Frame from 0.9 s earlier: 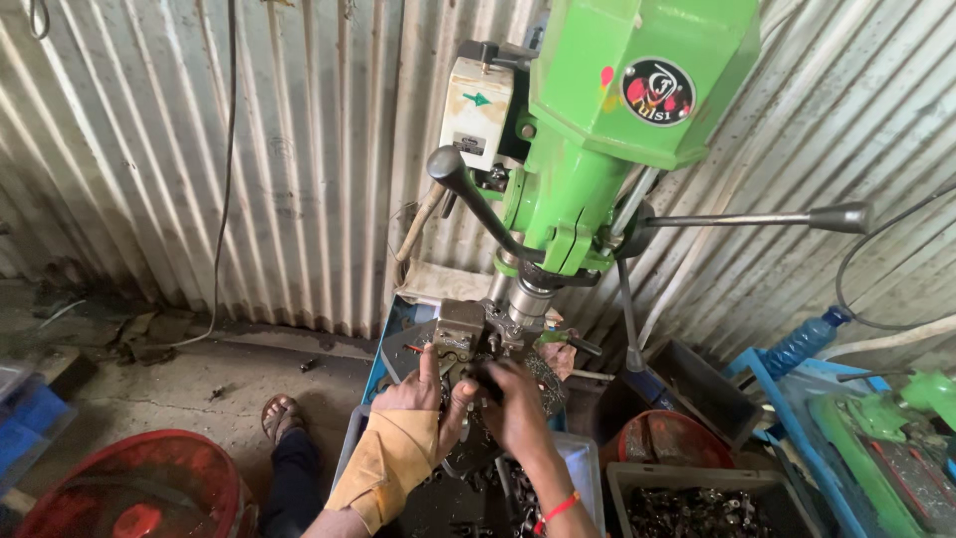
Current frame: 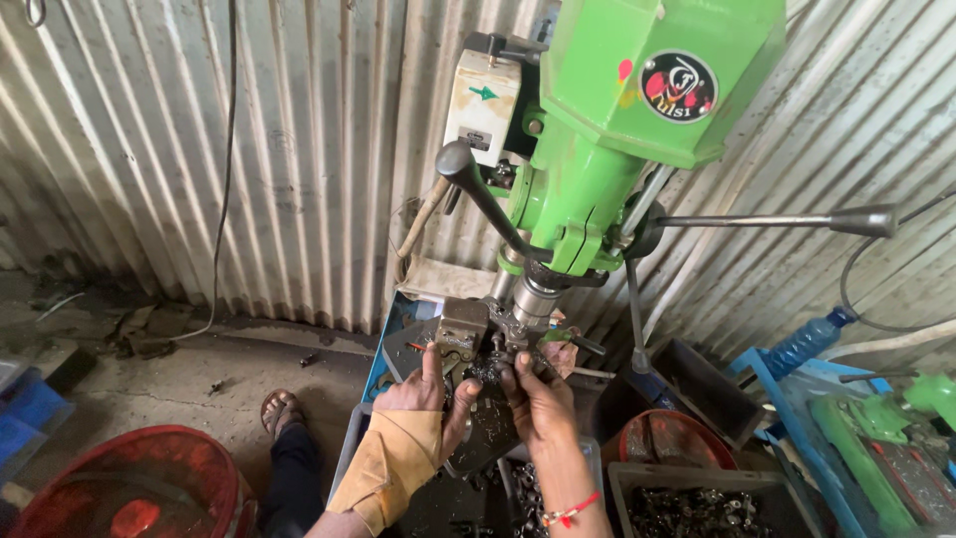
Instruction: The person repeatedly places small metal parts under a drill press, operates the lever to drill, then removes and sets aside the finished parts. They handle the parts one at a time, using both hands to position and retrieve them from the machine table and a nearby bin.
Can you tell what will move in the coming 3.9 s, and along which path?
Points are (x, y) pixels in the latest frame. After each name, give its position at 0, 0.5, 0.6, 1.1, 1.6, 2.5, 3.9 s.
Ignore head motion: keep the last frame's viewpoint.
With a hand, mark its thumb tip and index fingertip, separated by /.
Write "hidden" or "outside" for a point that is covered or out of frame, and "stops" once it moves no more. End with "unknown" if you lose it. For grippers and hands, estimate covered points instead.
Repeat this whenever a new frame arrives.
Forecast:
drill press feed lever with black knob: (777, 221) (777, 221) (789, 223) (734, 276) (724, 285) (711, 297) (770, 221)
left hand: (475, 388)/(424, 341) (468, 309)/(445, 285) (469, 310)/(452, 299) (468, 308)/(451, 304) (471, 305)/(457, 301) (471, 304)/(455, 300) (456, 382)/(424, 391)
right hand: (520, 360)/(518, 353) (791, 315)/(751, 317) (931, 261)/(853, 256) (928, 322)/(822, 358) (891, 337)/(796, 373) (865, 365)/(772, 394) (505, 407)/(504, 383)

